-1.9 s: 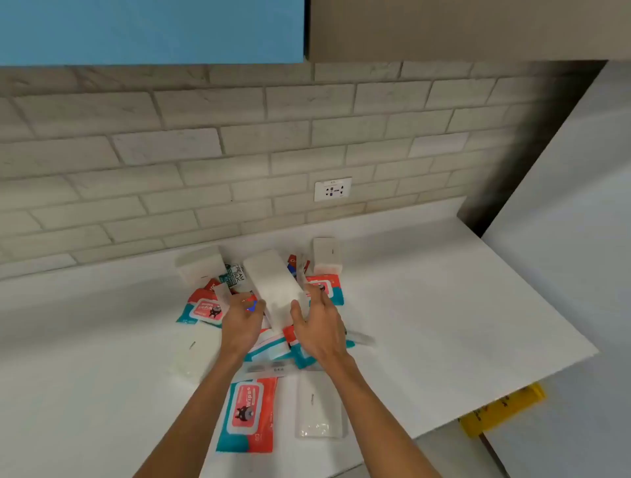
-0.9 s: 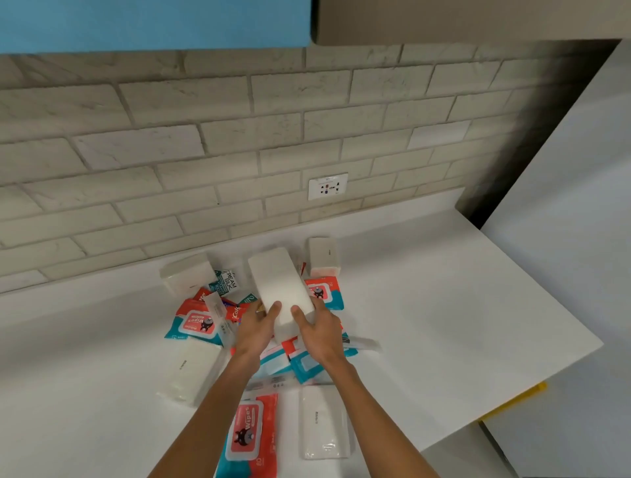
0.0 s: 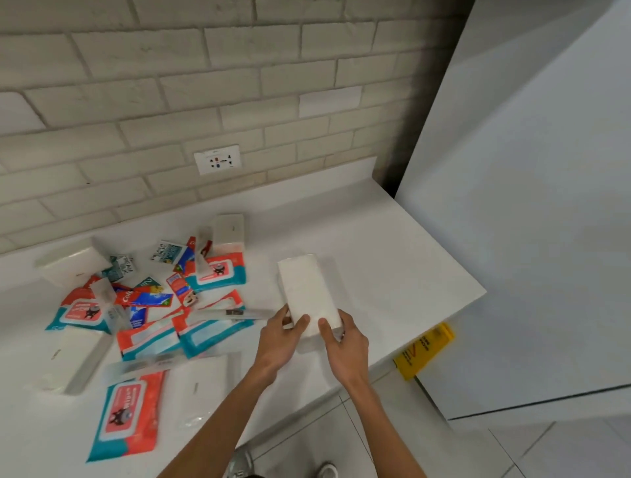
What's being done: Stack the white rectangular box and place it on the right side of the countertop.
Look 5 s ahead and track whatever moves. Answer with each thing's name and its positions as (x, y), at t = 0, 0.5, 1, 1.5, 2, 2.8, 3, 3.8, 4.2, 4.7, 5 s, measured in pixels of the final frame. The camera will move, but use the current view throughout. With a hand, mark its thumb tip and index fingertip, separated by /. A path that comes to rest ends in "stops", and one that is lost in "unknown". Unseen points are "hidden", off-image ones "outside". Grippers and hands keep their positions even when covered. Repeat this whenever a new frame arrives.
large white rectangular pack: (309, 294) (356, 303) (359, 298) (363, 285) (385, 249) (385, 205) (381, 197) (368, 182) (365, 182) (359, 179) (358, 178)
left hand: (308, 313)/(293, 302) (342, 318)/(334, 310) (334, 297)/(348, 280) (338, 298)/(340, 282) (371, 265)/(368, 253) (383, 217)/(374, 211) (375, 212)/(369, 204) (368, 184)/(344, 175) (358, 187)/(343, 188) (352, 181)/(337, 183) (352, 180)/(336, 183)
right hand: (323, 317)/(333, 308) (377, 325)/(388, 311) (355, 340)/(355, 313) (387, 315)/(376, 289) (409, 271)/(398, 245) (412, 214)/(396, 200) (408, 198)/(390, 191) (385, 177)/(393, 168) (386, 177)/(388, 179) (379, 173)/(384, 176) (378, 172)/(382, 176)

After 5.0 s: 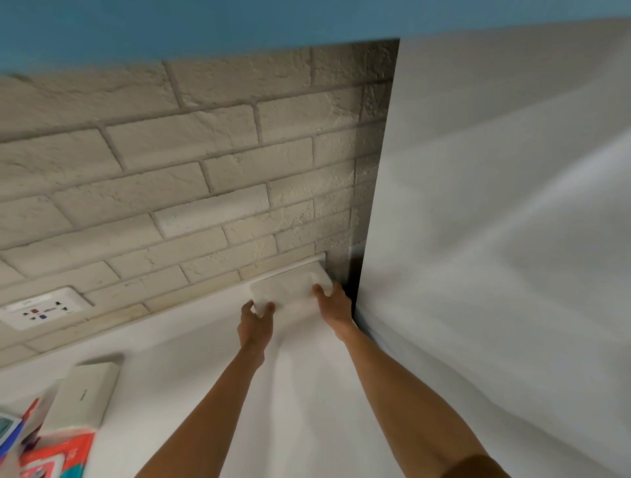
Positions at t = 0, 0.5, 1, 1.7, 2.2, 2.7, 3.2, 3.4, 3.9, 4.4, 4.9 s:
small white rectangular pack: (81, 398) (81, 398) (81, 398) (83, 395) (96, 397) outside outside outside outside (271, 474) (308, 410)
left hand: (272, 303)/(255, 302) (236, 329)/(221, 319) (125, 447)/(121, 426) (78, 438)/(49, 415) (72, 425)/(62, 421) outside outside outside outside outside (308, 464)/(298, 427)
right hand: (316, 284)/(330, 282) (309, 295)/(318, 284) (223, 410)/(232, 386) outside/(194, 440) outside/(172, 458) outside outside outside outside outside (319, 454)/(316, 429)

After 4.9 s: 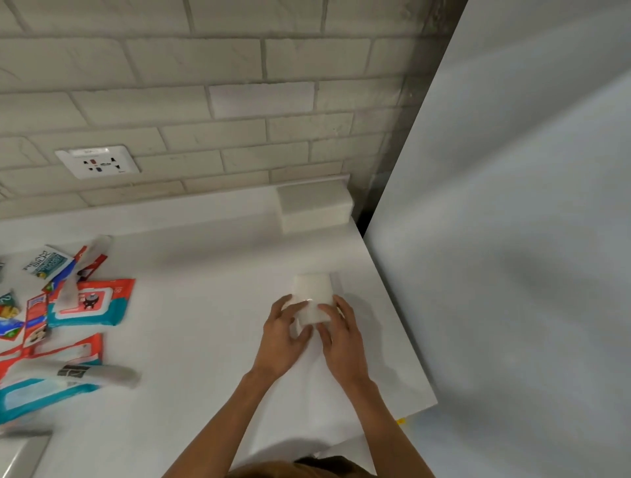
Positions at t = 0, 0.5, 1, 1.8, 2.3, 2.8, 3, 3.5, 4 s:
small white rectangular pack: (314, 298) (310, 266) (306, 250) stops
small white rectangular pack: (20, 456) (20, 456) (20, 456) (20, 456) (20, 456) (20, 456) (20, 456) (28, 454) (50, 470)
left hand: (311, 329)/(306, 303) (303, 281)/(291, 269) (296, 263)/(289, 254) (296, 253)/(288, 246) (256, 289)/(248, 275) (132, 366)/(135, 345) (53, 416)/(60, 391) outside outside
right hand: (320, 325)/(320, 308) (315, 283)/(322, 270) (308, 265)/(323, 248) (308, 255)/(324, 238) (287, 276)/(301, 259) (177, 368)/(195, 344) (104, 423)/(127, 393) outside/(11, 470) outside

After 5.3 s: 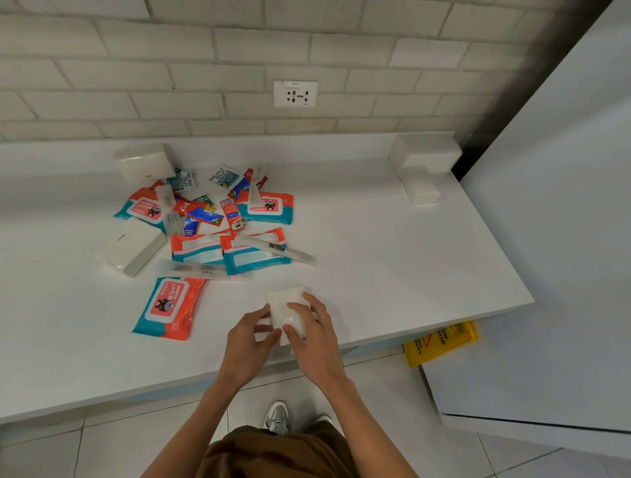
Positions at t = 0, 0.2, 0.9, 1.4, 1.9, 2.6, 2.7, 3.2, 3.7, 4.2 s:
small white rectangular pack: (289, 312) (309, 309) (399, 282) (447, 258) (461, 241) (453, 198) (451, 192) (444, 184) stops
left hand: (280, 332)/(269, 308) (304, 325)/(295, 303) (409, 302)/(401, 276) (454, 275)/(440, 253) (453, 250)/(451, 233) (434, 205)/(428, 189) (433, 202)/(426, 185) (431, 196)/(425, 183) stops
right hand: (286, 325)/(291, 304) (310, 319)/(317, 300) (407, 289)/(412, 277) (459, 264)/(461, 257) (467, 251)/(468, 240) (458, 208)/(458, 200) (456, 203)/(455, 195) (448, 191)/(447, 184) stops

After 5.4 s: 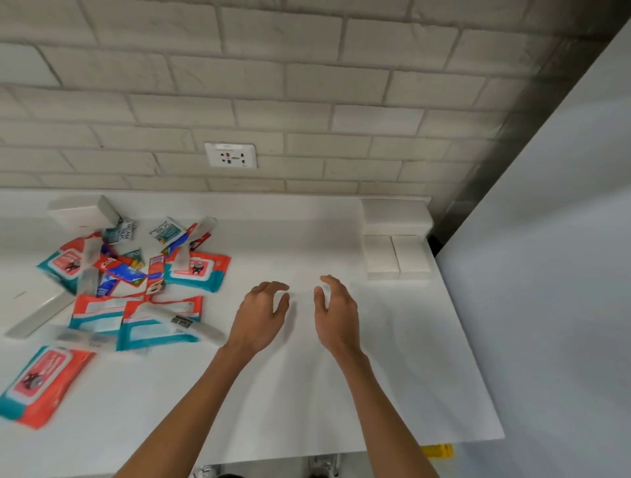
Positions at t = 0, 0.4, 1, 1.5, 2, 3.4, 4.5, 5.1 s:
small white rectangular pack: (32, 305) (32, 305) (13, 309) (38, 297) (68, 288) (302, 305) (385, 262) (386, 248)
left hand: (286, 295)/(288, 286) (181, 320)/(187, 305) (50, 308)/(33, 282) (49, 317)/(30, 283) (78, 300)/(59, 270) (288, 312)/(282, 298) (384, 271)/(376, 263) (385, 258)/(373, 245)
right hand: (321, 289)/(324, 278) (220, 320)/(227, 308) (158, 340)/(172, 309) (157, 339)/(172, 309) (153, 330)/(175, 299) (311, 313)/(325, 309) (378, 286)/(396, 260) (380, 269)/(395, 246)

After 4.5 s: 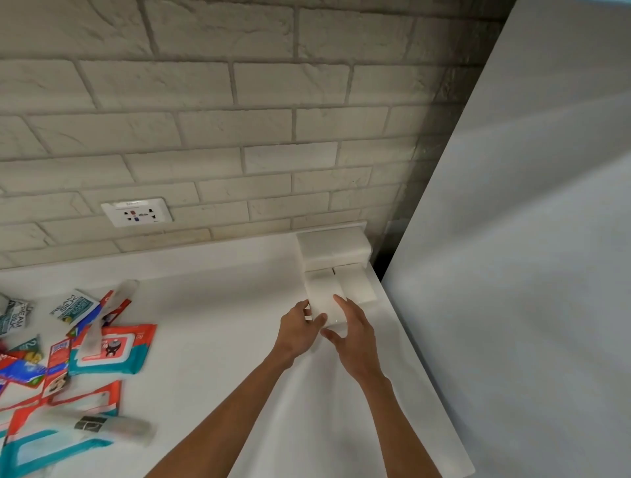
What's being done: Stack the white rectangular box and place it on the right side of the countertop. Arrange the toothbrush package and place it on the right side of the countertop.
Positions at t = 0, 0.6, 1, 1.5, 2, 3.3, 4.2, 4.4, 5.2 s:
small white rectangular pack: (326, 300) (326, 284) stops
translucent toothbrush package: (91, 424) (91, 424) (91, 424) (91, 424) (91, 424) (76, 444) (123, 432) (118, 421) (134, 430)
left hand: (324, 313)/(317, 303) (324, 297)/(311, 284) (323, 292)/(318, 284) (316, 290)/(294, 282) (197, 333)/(198, 320) (10, 424)/(14, 417) (84, 440)/(92, 423) (94, 435)/(106, 422) (89, 401)/(89, 396)
right hand: (321, 329)/(336, 297) (322, 309)/(334, 281) (321, 304)/(332, 276) (320, 304)/(334, 274) (271, 317)/(285, 283) (70, 474)/(79, 468) outside outside outside

